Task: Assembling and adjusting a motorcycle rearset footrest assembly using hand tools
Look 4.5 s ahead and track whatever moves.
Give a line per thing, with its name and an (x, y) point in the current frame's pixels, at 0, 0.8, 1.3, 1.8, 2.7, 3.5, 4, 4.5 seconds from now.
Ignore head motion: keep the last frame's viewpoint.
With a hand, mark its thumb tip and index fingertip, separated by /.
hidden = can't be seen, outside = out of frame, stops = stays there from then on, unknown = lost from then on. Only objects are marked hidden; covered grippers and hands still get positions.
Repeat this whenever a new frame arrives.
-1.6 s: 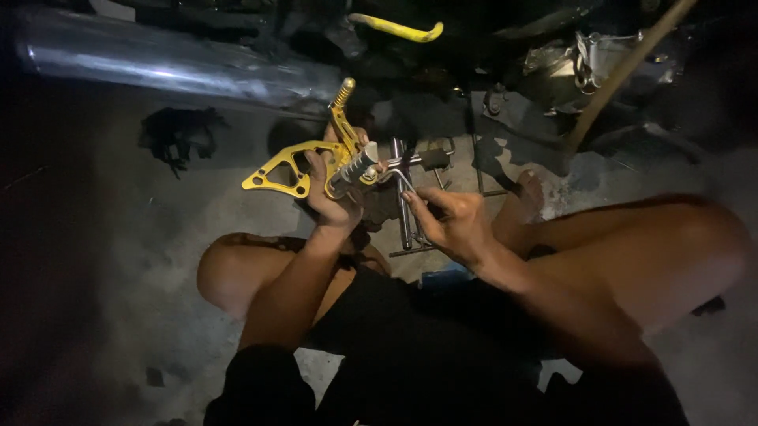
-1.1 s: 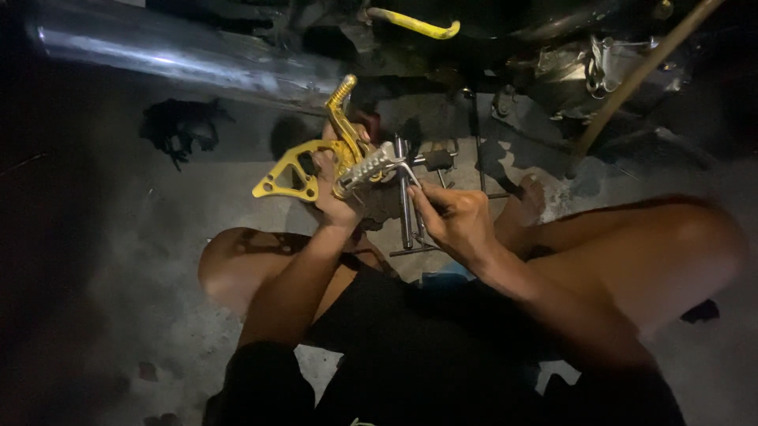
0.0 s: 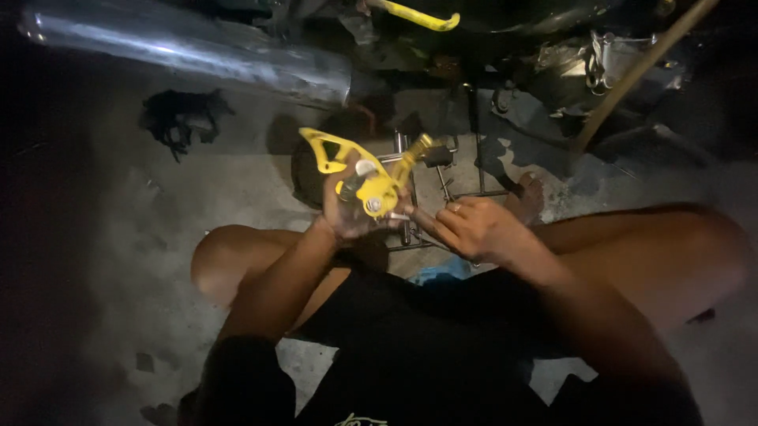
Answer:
gold rearset footrest assembly: (365, 180) (339, 163) (343, 163) (343, 167) (344, 160) (357, 171) (342, 165) (348, 161)
silver L-shaped hex key: (409, 219) (406, 184) (413, 178) (411, 179) (410, 181) (436, 170) (413, 183) (414, 177)
left hand: (362, 149)/(390, 180) (307, 143)/(353, 116) (321, 148)/(340, 122) (335, 161)/(331, 122) (332, 147)/(339, 125) (327, 150)/(380, 137) (322, 162)/(336, 117) (349, 173)/(345, 144)
right hand: (444, 220)/(418, 209) (419, 206)/(409, 183) (424, 200)/(416, 176) (420, 203)/(414, 185) (427, 206)/(414, 187) (454, 200)/(444, 184) (428, 206)/(413, 180) (430, 203)/(417, 180)

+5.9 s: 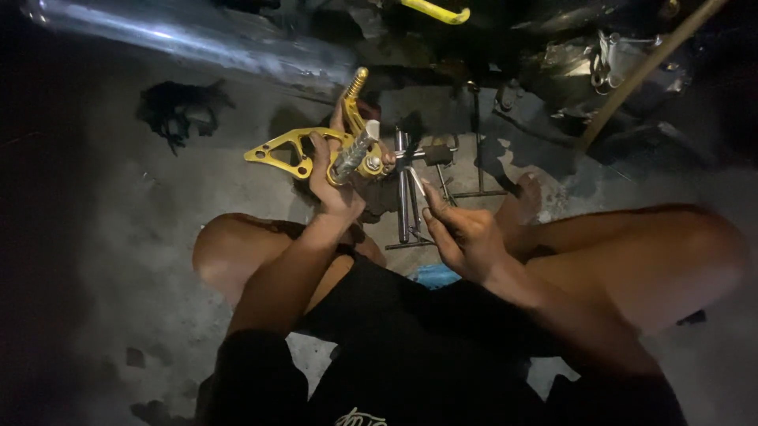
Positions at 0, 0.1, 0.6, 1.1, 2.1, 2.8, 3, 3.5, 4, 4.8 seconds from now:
gold rearset footrest assembly: (342, 151) (343, 153) (346, 156) (348, 160) (356, 157) (359, 171) (349, 162) (380, 158) stops
left hand: (312, 136)/(347, 101) (313, 136)/(344, 99) (327, 148)/(342, 100) (339, 158)/(326, 108) (324, 138)/(370, 114) (336, 142)/(344, 109) (327, 129)/(347, 118) (359, 121)/(411, 136) (350, 126)/(393, 127) (355, 138)/(379, 134)
right hand: (430, 216)/(419, 191) (430, 215)/(421, 190) (428, 212)/(419, 190) (426, 211)/(417, 190) (438, 192)/(435, 187) (429, 198)/(425, 198) (427, 197)/(422, 189) (447, 167)/(437, 162) (408, 188)/(416, 179) (416, 180)/(420, 173)

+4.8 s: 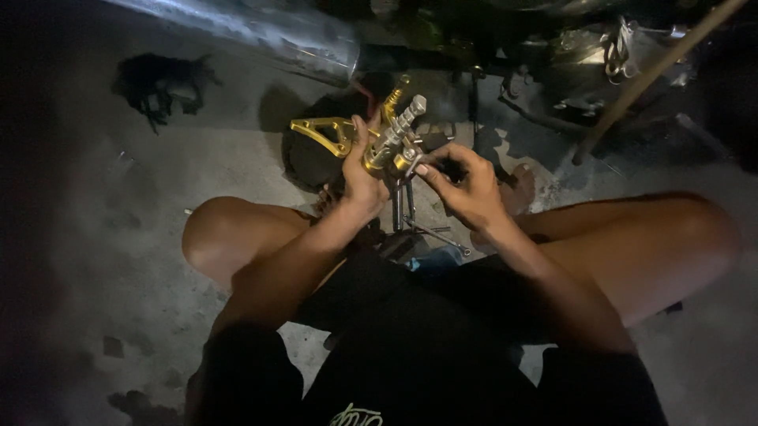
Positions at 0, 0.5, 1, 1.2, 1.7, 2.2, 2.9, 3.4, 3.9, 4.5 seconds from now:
silver L-shaped hex key: (415, 163) (426, 161) (418, 159) (418, 164) (416, 156) (420, 154) (422, 157) (420, 153) stops
left hand: (355, 123)/(379, 120) (375, 113)/(399, 109) (366, 125)/(386, 110) (360, 121)/(384, 107) (360, 120)/(396, 119) (357, 119)/(384, 110) (358, 123)/(391, 114) (351, 117)/(391, 114) (350, 119)/(405, 132) (350, 117)/(413, 129)

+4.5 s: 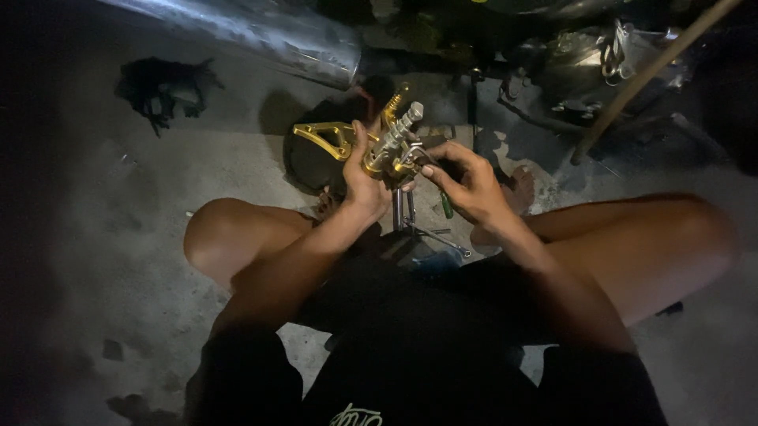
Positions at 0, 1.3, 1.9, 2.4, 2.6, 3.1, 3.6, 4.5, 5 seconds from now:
left hand: (348, 119)/(410, 131) (349, 122)/(392, 115) (350, 118)/(391, 113) (355, 127)/(389, 116) (349, 120)/(387, 109) (349, 120)/(387, 110) (354, 122)/(395, 125) (364, 123)/(389, 121) (364, 122)/(384, 117)

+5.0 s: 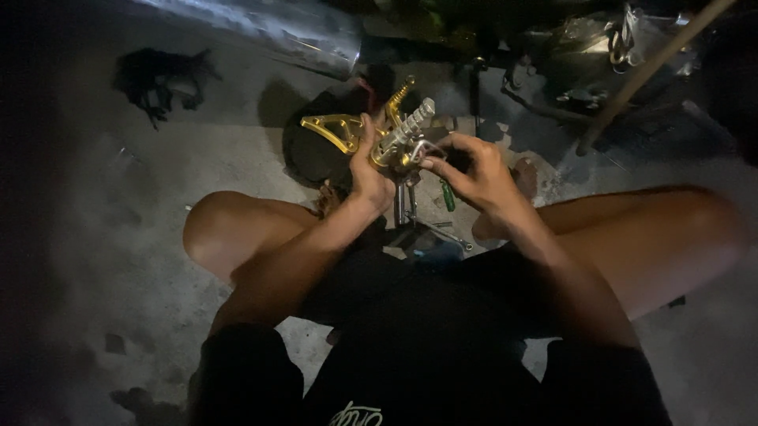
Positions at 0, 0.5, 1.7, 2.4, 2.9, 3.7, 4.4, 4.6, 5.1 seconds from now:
silver L-shaped hex key: (426, 146) (425, 151) (431, 140) (430, 136) (436, 146) (451, 154) (437, 151) (434, 149) (437, 140)
left hand: (366, 116)/(387, 111) (368, 122)/(389, 112) (364, 116)/(386, 108) (361, 108)/(388, 101) (361, 113)/(386, 102) (360, 108)/(391, 98) (343, 117)/(375, 97) (352, 120)/(365, 102) (361, 119)/(363, 96)
right hand: (424, 165)/(431, 156) (427, 160)/(432, 154) (427, 164)/(432, 157) (427, 163)/(429, 150) (424, 163)/(430, 145) (434, 150)/(431, 141) (413, 172)/(421, 152) (408, 172)/(417, 150) (414, 162)/(421, 157)

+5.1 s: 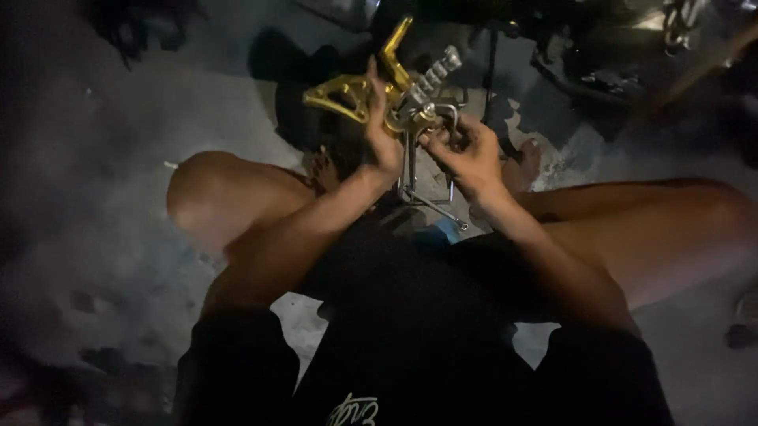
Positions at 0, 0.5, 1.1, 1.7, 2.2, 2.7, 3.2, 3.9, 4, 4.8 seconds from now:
gold rearset footrest assembly: (390, 97) (393, 79) (402, 89) (394, 102) (429, 127) (426, 125) (402, 155) (407, 130) (410, 134) (384, 118)
dark dirty rag: hidden hidden hidden hidden hidden hidden hidden hidden (380, 217) (409, 175)
left hand: (373, 82)/(375, 55) (364, 75)/(403, 34) (362, 83)/(427, 33) (328, 72)/(409, 59) (414, 99)/(409, 110) (411, 150)/(411, 142) (373, 142)/(375, 144) (415, 117)/(401, 112) (419, 118)/(403, 111) (377, 80)/(374, 113)
right hand: (425, 136)/(433, 130) (424, 179)/(432, 177) (410, 181)/(417, 182) (460, 126)/(461, 129) (479, 142)/(486, 130) (491, 165)/(500, 147) (506, 155)/(508, 124) (438, 159)/(439, 141) (429, 155)/(431, 140) (437, 179)/(453, 136)

